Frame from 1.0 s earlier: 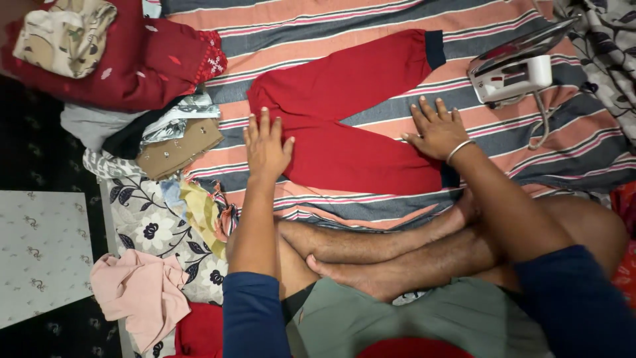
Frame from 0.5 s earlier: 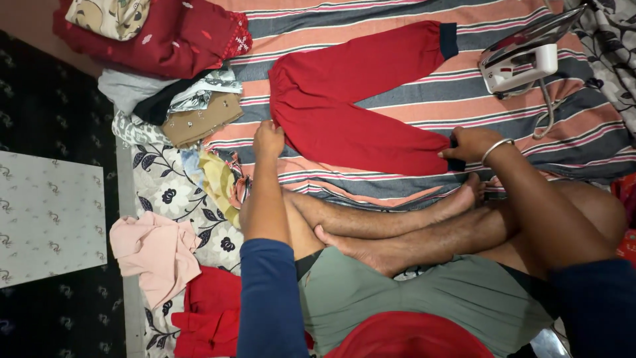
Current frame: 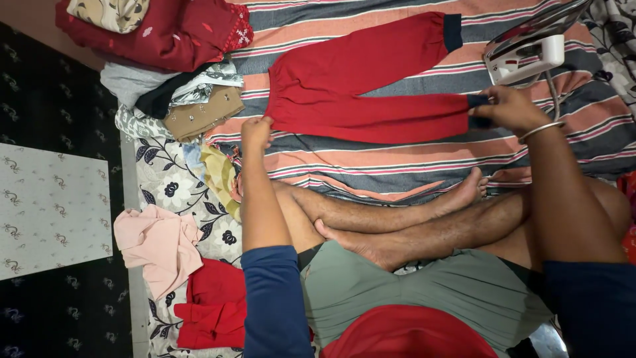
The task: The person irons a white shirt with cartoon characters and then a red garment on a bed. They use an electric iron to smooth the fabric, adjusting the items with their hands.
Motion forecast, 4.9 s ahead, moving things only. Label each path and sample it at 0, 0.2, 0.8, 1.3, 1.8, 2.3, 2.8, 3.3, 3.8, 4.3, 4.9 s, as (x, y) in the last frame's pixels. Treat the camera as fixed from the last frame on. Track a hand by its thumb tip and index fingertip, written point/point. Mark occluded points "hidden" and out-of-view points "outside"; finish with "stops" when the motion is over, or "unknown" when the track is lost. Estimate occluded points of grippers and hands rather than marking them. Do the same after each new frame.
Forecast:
white electric iron: (529, 48) (529, 48) (529, 48) (529, 48) (518, 57) (514, 63) (412, 129) (417, 119) (413, 134) (423, 116) (415, 129)
left hand: (270, 118)/(270, 124) (273, 142)/(269, 149) (339, 142)/(328, 114) (315, 132)/(295, 112) (314, 126)/(297, 110) (317, 131)/(300, 114) (318, 136)/(302, 115) stops
right hand: (473, 113)/(476, 105) (485, 110)/(488, 102) (390, 159)/(391, 127) (407, 146)/(416, 115) (509, 83)/(527, 93) (523, 68)/(533, 59) (410, 142)/(407, 126) (405, 116)/(416, 101) (405, 141)/(404, 125) (416, 114)/(423, 98) (414, 132)/(415, 115)

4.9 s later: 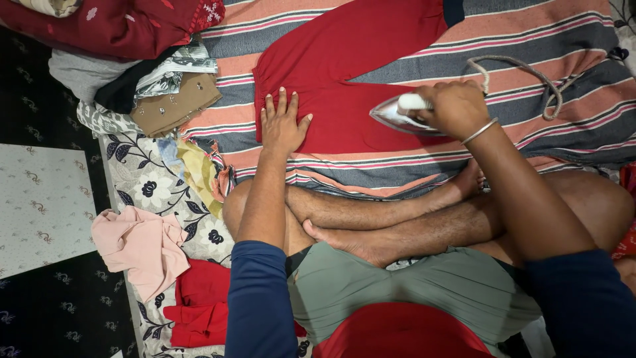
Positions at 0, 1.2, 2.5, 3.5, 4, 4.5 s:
white electric iron: (417, 112) (408, 116) (422, 114) (328, 123) (329, 115) (399, 103)
right hand: (417, 115)/(418, 94) (413, 119)/(414, 98) (431, 115)/(430, 94) (317, 126)/(334, 110) (316, 110)/(337, 98) (385, 92)/(410, 84)

